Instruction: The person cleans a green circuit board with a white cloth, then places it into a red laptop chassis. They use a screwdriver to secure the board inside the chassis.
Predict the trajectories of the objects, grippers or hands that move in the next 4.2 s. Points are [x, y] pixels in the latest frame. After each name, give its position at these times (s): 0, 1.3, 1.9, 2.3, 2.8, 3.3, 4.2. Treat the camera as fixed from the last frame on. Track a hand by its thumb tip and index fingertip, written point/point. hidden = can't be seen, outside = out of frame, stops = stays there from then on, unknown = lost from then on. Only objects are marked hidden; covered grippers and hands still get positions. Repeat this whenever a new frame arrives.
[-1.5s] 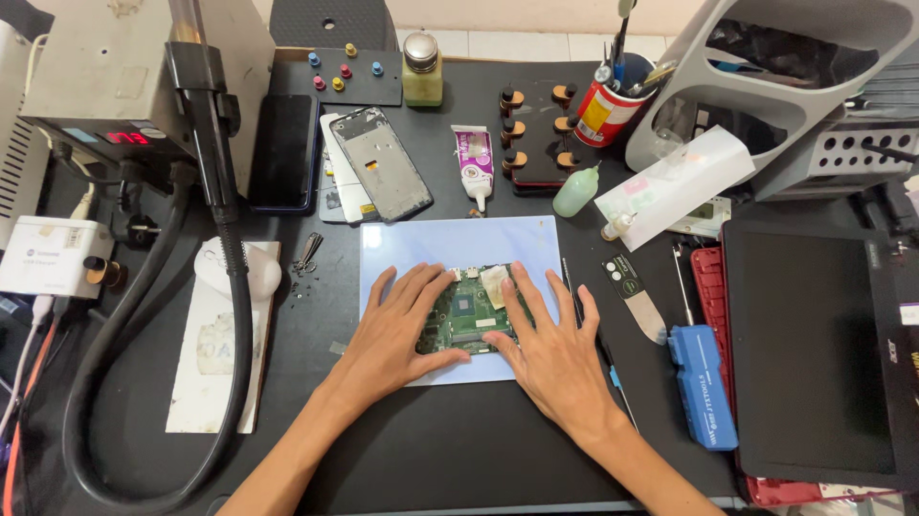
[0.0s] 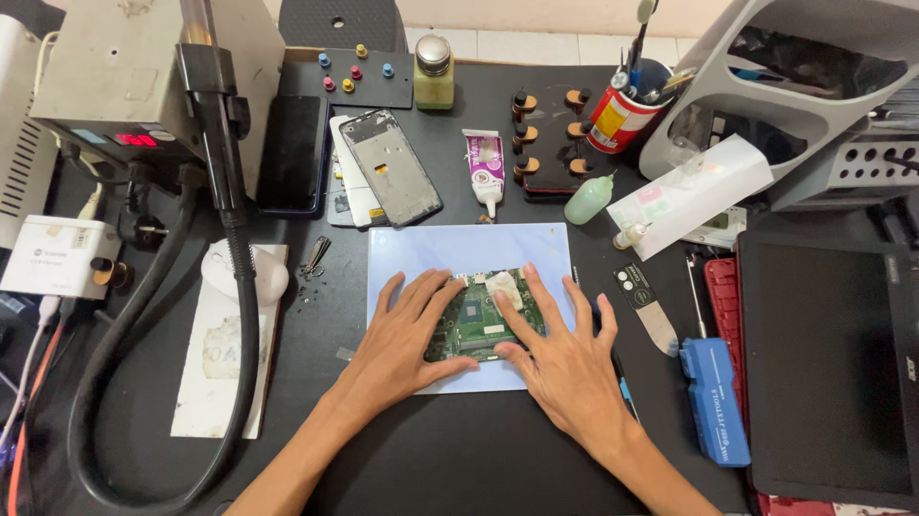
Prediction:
small white cloth: [504, 290] [509, 296] [591, 279] [583, 279] [519, 280] [534, 278] [509, 278]
right hand: [499, 352]/[498, 300] [545, 289]/[551, 271] [602, 272]/[612, 265] [595, 275]/[591, 248] [529, 279]/[522, 255] [528, 274]/[540, 272] [503, 282]/[508, 274]

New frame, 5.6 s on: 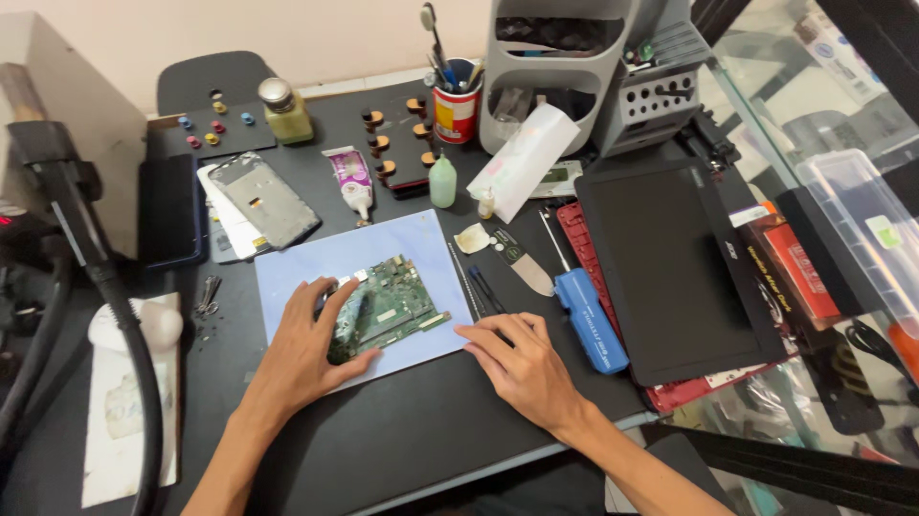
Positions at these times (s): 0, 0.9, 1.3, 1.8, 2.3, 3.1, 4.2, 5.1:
green circuit board: [376, 311] [368, 317] [368, 319] [390, 346] [393, 342] [371, 325] stops
small white cloth: [472, 238] [472, 238] [472, 238] [472, 238] [472, 238] [424, 243] [428, 252] [421, 243]
left hand: [375, 354]/[352, 280] [373, 362]/[356, 293] [372, 365]/[352, 290] [396, 385]/[405, 322] [390, 393]/[387, 303] [373, 373]/[346, 281] stops
right hand: [470, 356]/[464, 339] [499, 320]/[491, 296] [514, 313]/[510, 291] [408, 390]/[393, 292] [422, 351]/[429, 270] [422, 289]/[421, 251] [423, 293]/[423, 251] [420, 263]/[420, 230]

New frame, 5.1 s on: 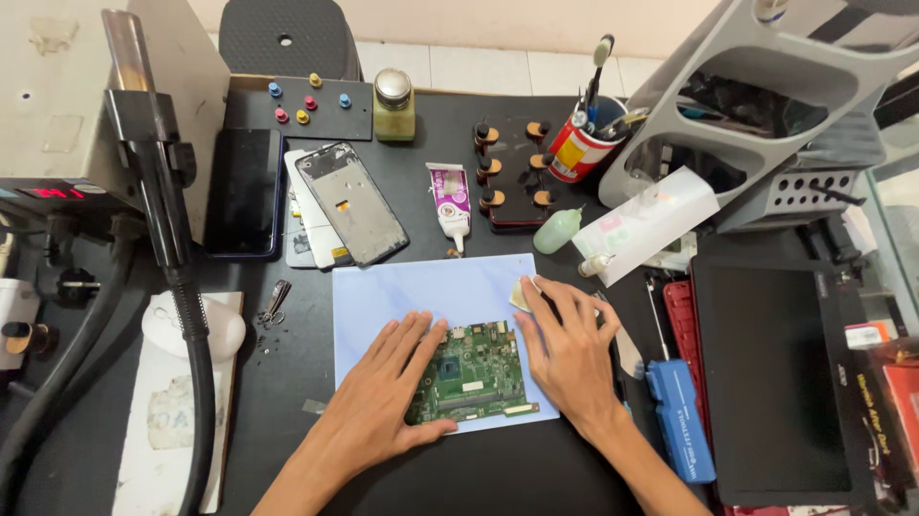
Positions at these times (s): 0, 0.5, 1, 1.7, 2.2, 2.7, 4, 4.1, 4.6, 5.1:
small white cloth: [523, 295] [526, 267] [523, 254] [524, 256] [519, 263] [524, 264] [461, 263] [428, 265] [410, 285] [341, 277]
left hand: [455, 430]/[440, 320] [456, 429]/[438, 320] [454, 428]/[434, 320] [455, 430]/[437, 321] [453, 429]/[436, 320] [453, 431]/[437, 320] [443, 421]/[420, 339] [443, 418]/[421, 346] stops
right hand: [520, 319]/[526, 283] [516, 293]/[521, 268] [519, 278]/[516, 263] [522, 280]/[520, 266] [517, 278]/[518, 267] [521, 285]/[520, 273] [469, 290]/[459, 275] [439, 293]/[428, 278] [443, 307]/[415, 293] [373, 306]/[345, 288]

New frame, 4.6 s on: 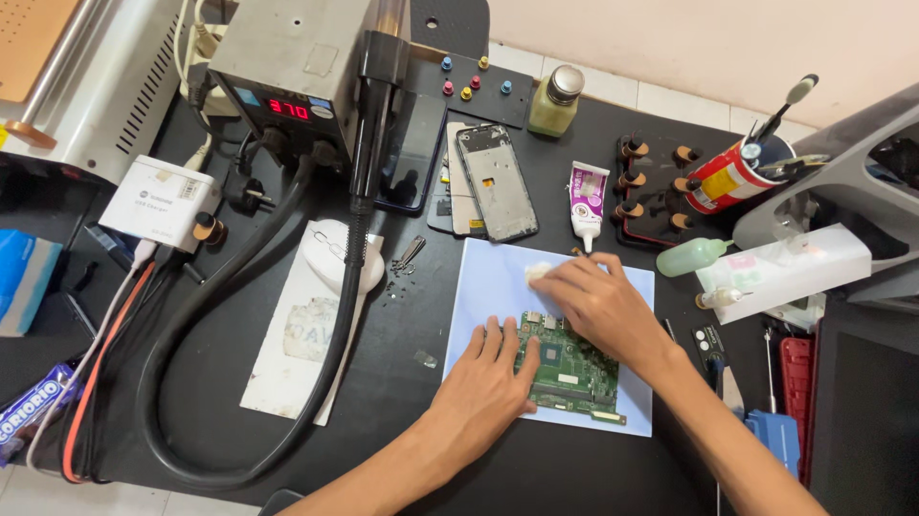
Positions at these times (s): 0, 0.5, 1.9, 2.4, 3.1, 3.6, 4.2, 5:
green circuit board: [560, 365] [559, 372] [557, 368] [567, 395] [570, 397] [571, 400] [566, 395] [560, 340]
small white cloth: [538, 274] [477, 249] [600, 266] [612, 284] [634, 272] [625, 330] [629, 345] [686, 400]
left hand: [530, 406]/[527, 338] [532, 407]/[527, 337] [529, 418]/[528, 356] [526, 437]/[536, 371] [528, 441]/[535, 378] [528, 442]/[535, 381] [530, 439]/[537, 371] [532, 383]/[524, 331]
right hand: [559, 302]/[537, 282] [494, 284]/[474, 261] [614, 301]/[598, 277] [627, 317]/[615, 297] [649, 305]/[634, 282] [645, 367]/[628, 339] [652, 377]/[635, 349] [706, 436]/[708, 403]

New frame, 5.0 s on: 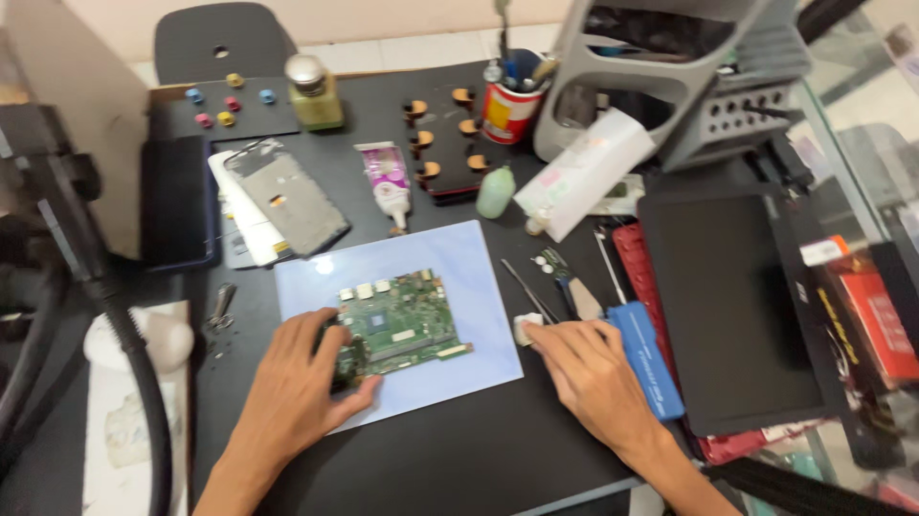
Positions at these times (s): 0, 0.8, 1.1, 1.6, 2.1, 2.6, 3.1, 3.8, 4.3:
green circuit board: [391, 325] [378, 326] [378, 326] [378, 326] [378, 326] [399, 320] [420, 314] [589, 240] [617, 323]
black Acer laptop screen: [735, 305] [731, 305] [739, 311] [728, 307] [705, 314] [372, 407] [327, 428] [375, 415] [386, 382]
left hand: [373, 379]/[343, 334] [671, 325]/[658, 307] [674, 257]/[651, 252] [687, 256]/[676, 248] [629, 267]/[620, 240] [255, 381]/[258, 347] [204, 441]/[218, 408] [265, 438]/[269, 416] [303, 421]/[293, 411]
right hand: [544, 356]/[528, 327] [769, 409]/[802, 392] [765, 416]/[799, 396] [785, 414]/[804, 393] [869, 467]/[901, 442] [558, 375]/[558, 336] [436, 364]/[416, 276] [598, 310]/[666, 242] [628, 399]/[697, 341]

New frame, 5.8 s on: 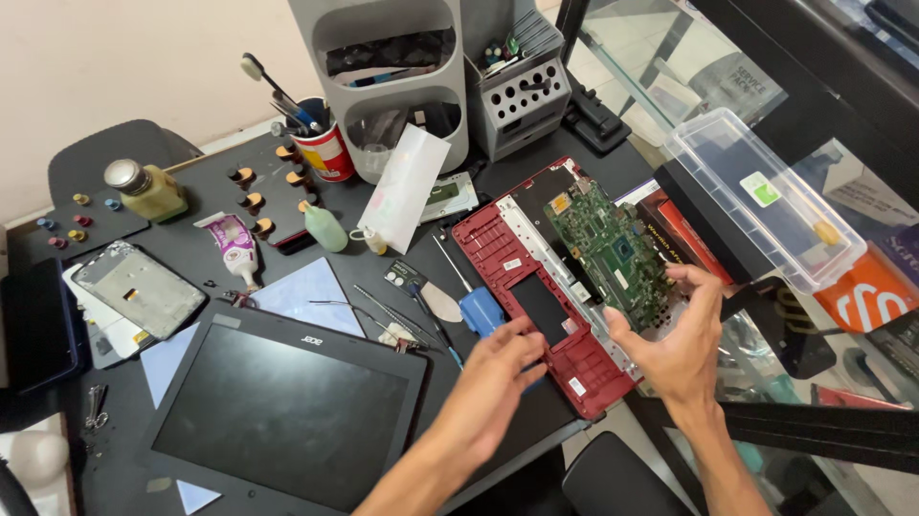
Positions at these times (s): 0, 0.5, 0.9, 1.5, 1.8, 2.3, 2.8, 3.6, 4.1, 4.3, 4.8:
green circuit board: [615, 254] [613, 249] [614, 246] [642, 238] [647, 241] [686, 240] [389, 339] [283, 407] [338, 382] stops
red laptop chassis: [563, 287] [565, 282] [565, 281] [585, 275] [579, 274] [410, 349] [232, 408] [173, 442] [276, 412] [267, 398] [291, 397]
left hand: [535, 335]/[538, 319] [566, 330]/[538, 301] [555, 336]/[525, 305] [533, 258]/[529, 238] [508, 259]/[513, 241] [301, 361]/[318, 329] [116, 459]/[142, 414] [90, 491]/[105, 454] [172, 442]/[209, 412] [181, 421]/[217, 395] [206, 408]/[237, 385]
right hand: [610, 311]/[675, 268] [609, 307]/[675, 269] [609, 304]/[677, 263] [639, 301]/[700, 269] [644, 310]/[708, 276] [689, 329]/[697, 270] [431, 397]/[455, 324] [320, 453]/[328, 381] [390, 422]/[385, 370] [437, 408]/[433, 397] [420, 409]/[418, 379]

